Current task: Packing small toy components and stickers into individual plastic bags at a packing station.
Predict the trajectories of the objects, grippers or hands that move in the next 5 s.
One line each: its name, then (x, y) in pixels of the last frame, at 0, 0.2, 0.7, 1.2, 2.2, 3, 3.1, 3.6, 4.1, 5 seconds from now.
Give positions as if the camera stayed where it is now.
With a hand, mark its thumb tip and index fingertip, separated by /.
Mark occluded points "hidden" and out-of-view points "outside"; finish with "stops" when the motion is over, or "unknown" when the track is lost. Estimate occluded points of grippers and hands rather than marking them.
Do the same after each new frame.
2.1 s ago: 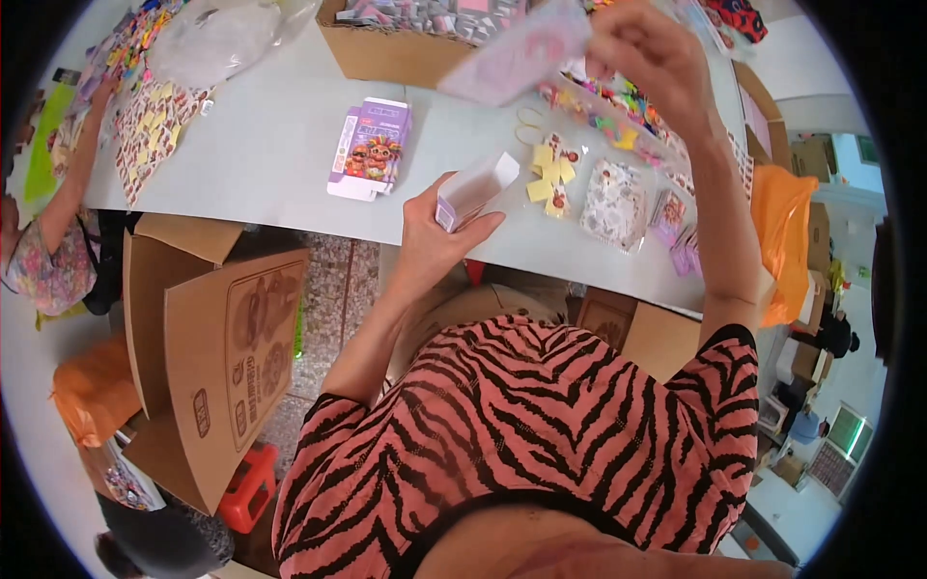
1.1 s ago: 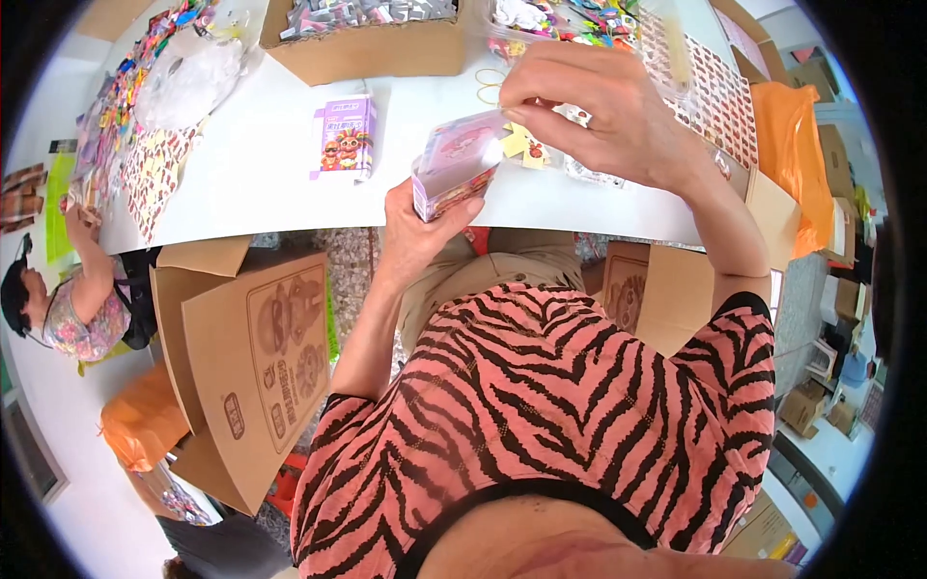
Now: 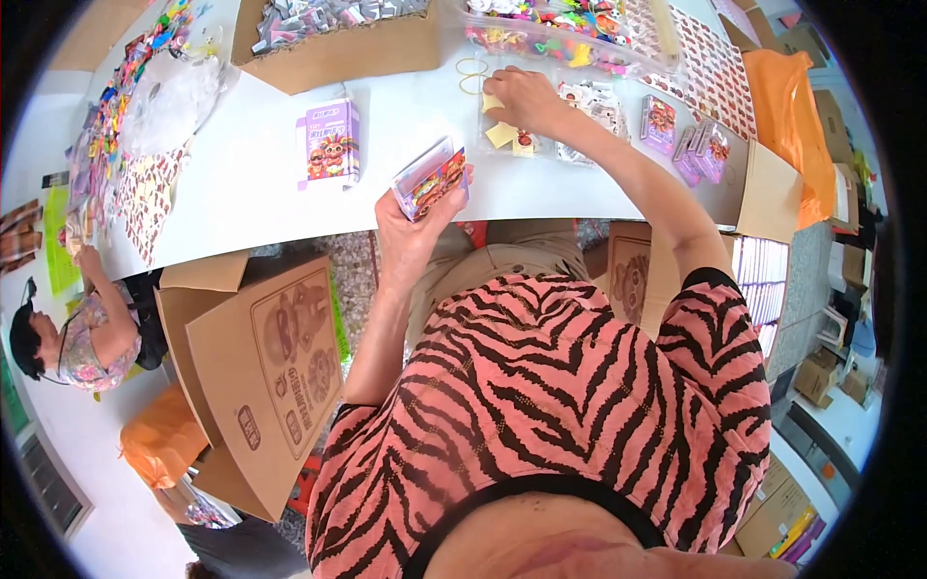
purple cartoon toy box: (432, 179) (434, 180) (472, 177) (464, 179) (475, 179) (495, 180) (493, 182) (492, 189) (487, 194) (458, 180)
small cartoon card with yellow tab: hidden (496, 106) (482, 142) hidden hidden hidden hidden hidden hidden hidden
white cartoon sticker: hidden hidden hidden (568, 95) (567, 93) (530, 146) (511, 164) (492, 178) (488, 191) hidden
left hand: (458, 191)/(448, 162) (460, 192)/(450, 161) (495, 199)/(484, 170) (489, 197)/(482, 168) (496, 200)/(491, 171) (513, 201)/(506, 174) (514, 201)/(508, 176) (516, 208)/(510, 184) (512, 211)/(499, 173) (482, 197)/(470, 173)
right hand: (492, 106)/(494, 95) (495, 95)/(504, 91) (502, 128)/(491, 120) (581, 109)/(575, 91) (570, 101)/(567, 86) (550, 135)/(543, 122) (531, 153)/(523, 140) (521, 171)/(511, 156) (535, 191)/(515, 176) (585, 1)/outside

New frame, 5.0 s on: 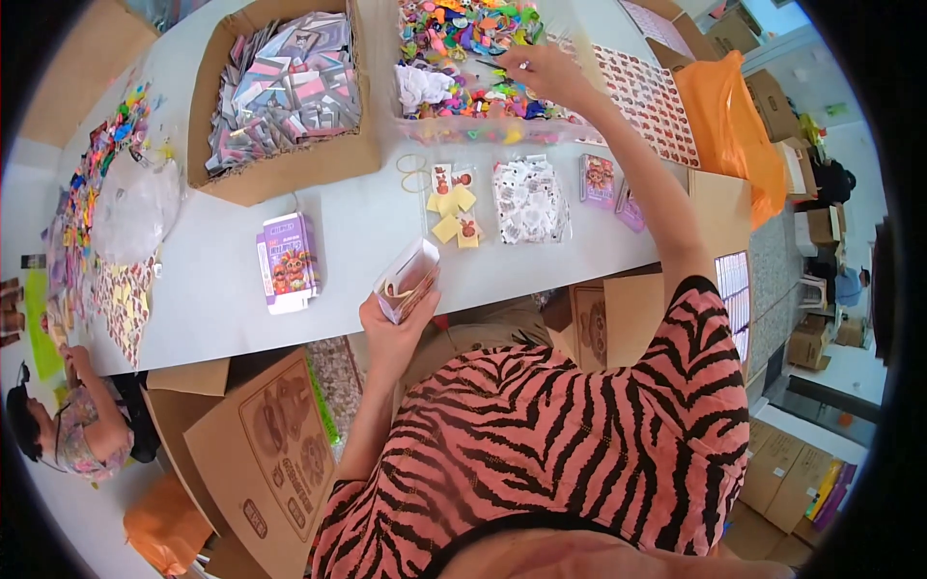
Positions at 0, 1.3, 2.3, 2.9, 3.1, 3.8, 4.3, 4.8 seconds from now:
purple cartoon toy box: (407, 281) (418, 260) (436, 262) (430, 268) (428, 267) (413, 283) (405, 303) (419, 297)
black plastic toy piece with red and white tag: (500, 67) (503, 74) (439, 239) (425, 263) (423, 264) hidden hidden hidden
left hand: (431, 294)/(417, 272) (441, 272)/(432, 256) (458, 282)/(450, 255) (458, 284)/(451, 260) (456, 284)/(447, 259) (453, 290)/(440, 266) (448, 300)/(437, 277) (449, 303)/(436, 276)
right hand: (504, 70)/(499, 60) (507, 57)/(501, 55) (455, 227)/(441, 216) (448, 248)/(433, 248) (462, 241)/(446, 236) (440, 284)/(416, 271) (439, 307)/(408, 295) (449, 298)/(431, 257)

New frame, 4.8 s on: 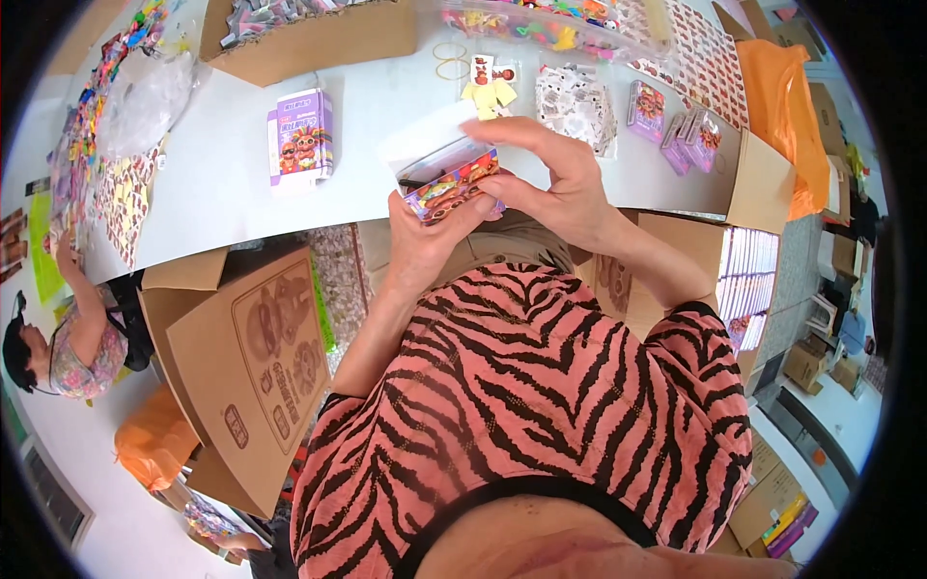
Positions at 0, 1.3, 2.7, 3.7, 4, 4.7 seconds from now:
purple cartoon toy box: (450, 181) (472, 252) (478, 265) stops
left hand: (485, 194)/(474, 164) (448, 244)/(443, 226) (458, 240)/(457, 237) (468, 250)/(469, 226) (458, 248)/(456, 233) (462, 256)/(456, 231)
right hand: (487, 186)/(474, 132) (490, 241)/(474, 204) (504, 245)/(488, 235) (496, 232)/(497, 227) (486, 239)/(485, 230) (504, 256)/(494, 226)

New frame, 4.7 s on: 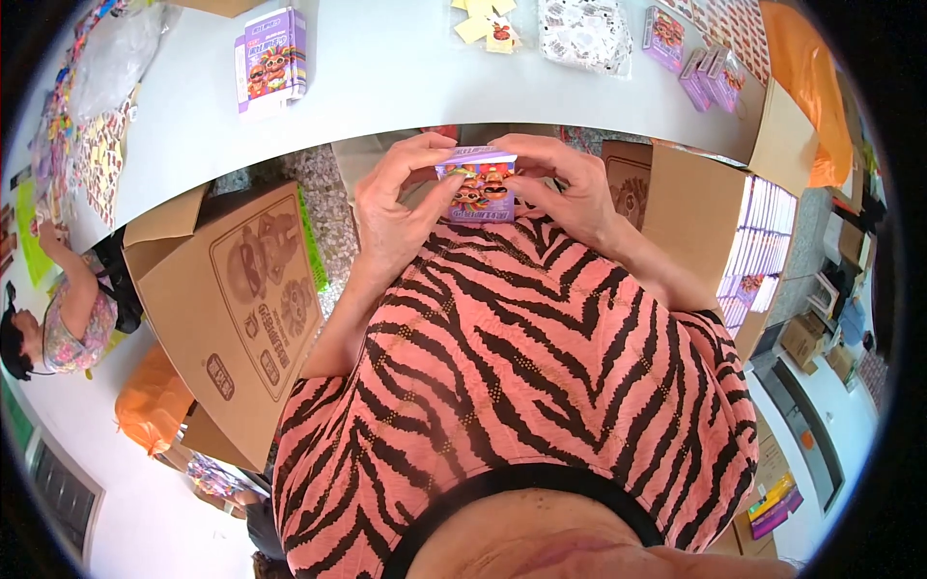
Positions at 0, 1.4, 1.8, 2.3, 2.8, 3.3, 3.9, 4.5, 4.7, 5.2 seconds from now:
purple cartoon toy box: (478, 187) (489, 194) (729, 90) (685, 35) (699, 26) stops
purple cartoon toy box: (269, 62) (269, 62) (269, 62) (269, 62) (269, 62) (276, 50) (390, 82) (471, 48) (468, 39) (466, 39)
left hand: (459, 181)/(452, 151) (460, 179)/(473, 158) (486, 260)/(523, 228) outside (399, 261)/(404, 243) (302, 44)/(234, 43) (366, 67)/(389, 1) (484, 86)/(433, 13) (507, 81)/outside (511, 69)/outside
right hand: (509, 183)/(499, 147) (492, 185)/(481, 151) (684, 63)/(689, 34) (689, 24)/(693, 11) (673, 23)/(670, 0) (625, 34)/(611, 15) (508, 17)/outside (529, 3)/outside (514, 6)/outside (502, 49)/(496, 3)

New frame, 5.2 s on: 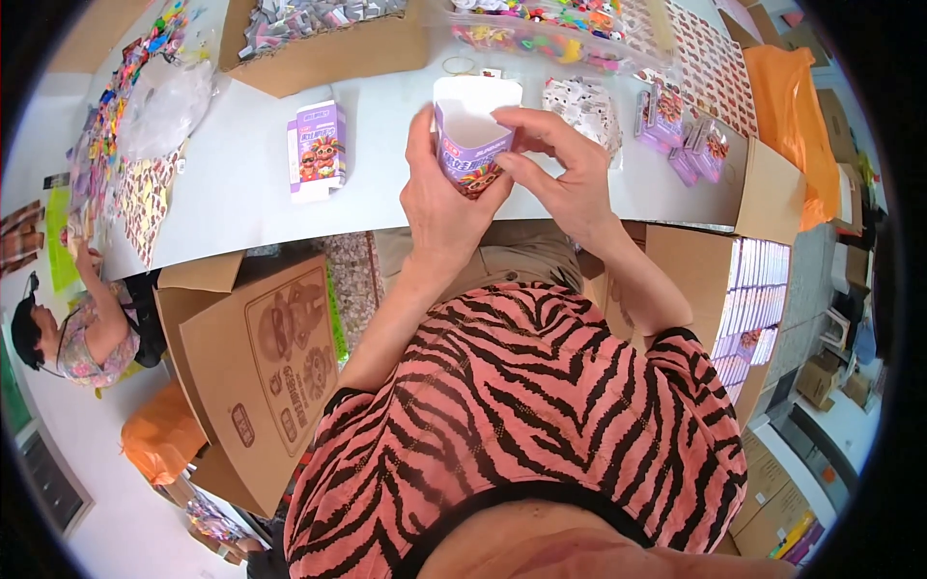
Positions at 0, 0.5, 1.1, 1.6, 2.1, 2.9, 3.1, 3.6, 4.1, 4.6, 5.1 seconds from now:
purple cartoon toy box: (475, 149) (479, 185) (459, 170) (456, 168) (474, 173) (492, 279) (485, 275) (483, 275) (487, 278) (479, 289) (479, 256)
left hand: (511, 173)/(425, 113) (473, 179)/(440, 144) (495, 178)/(406, 119) (482, 178)/(398, 118) (492, 191)/(426, 126) (494, 259)/(466, 228) (488, 259)/(460, 233) (484, 261)/(452, 236) (491, 264)/(465, 240) (482, 264)/(460, 251) (472, 252)/(445, 221)
right hand: (502, 160)/(497, 120) (518, 164)/(508, 143) (493, 176)/(486, 149) (488, 167)/(455, 136) (482, 160)/(465, 143) (497, 237)/(487, 234) (501, 241)/(484, 232) (509, 242)/(491, 224) (514, 246)/(500, 235) (503, 277)/(487, 243) (504, 250)/(497, 191)

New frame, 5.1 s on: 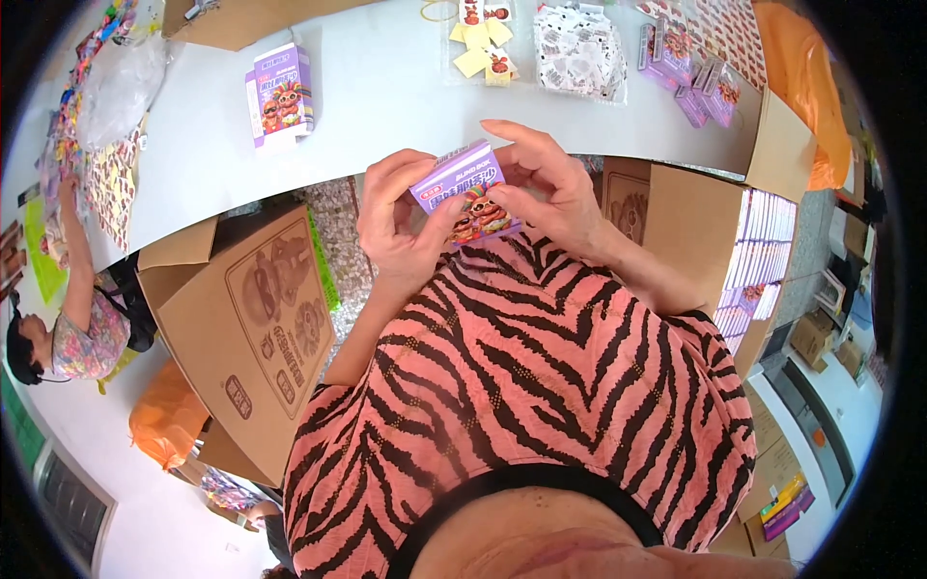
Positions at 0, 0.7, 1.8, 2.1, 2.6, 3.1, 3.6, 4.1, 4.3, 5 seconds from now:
purple cartoon toy box: (468, 198) (459, 159) (467, 161) (456, 155) (506, 201) (431, 144) (428, 149) (442, 138) (443, 134) (452, 120)
small red cartoon card with yellow tab: (472, 12) (472, 12) (472, 12) (472, 12) (472, 12) (472, 12) (476, 9) (479, 7) (480, 6) (443, 80)
left hand: (459, 194)/(426, 162) (449, 155)/(451, 117) (444, 158)/(431, 128) (438, 159)/(398, 112) (476, 225)/(504, 141) (466, 160)/(448, 125) (453, 154)/(451, 133) (468, 152)/(460, 129) (473, 150)/(462, 127) (477, 126)/(475, 110)
right hand: (496, 191)/(486, 125) (483, 153)/(456, 86) (486, 155)/(466, 124) (489, 148)/(472, 81) (493, 162)/(474, 134) (511, 51)/(496, 50) (499, 34)/(473, 30) (504, 34)/(484, 24) (503, 21)/(492, 14) (478, 90)/(466, 77)

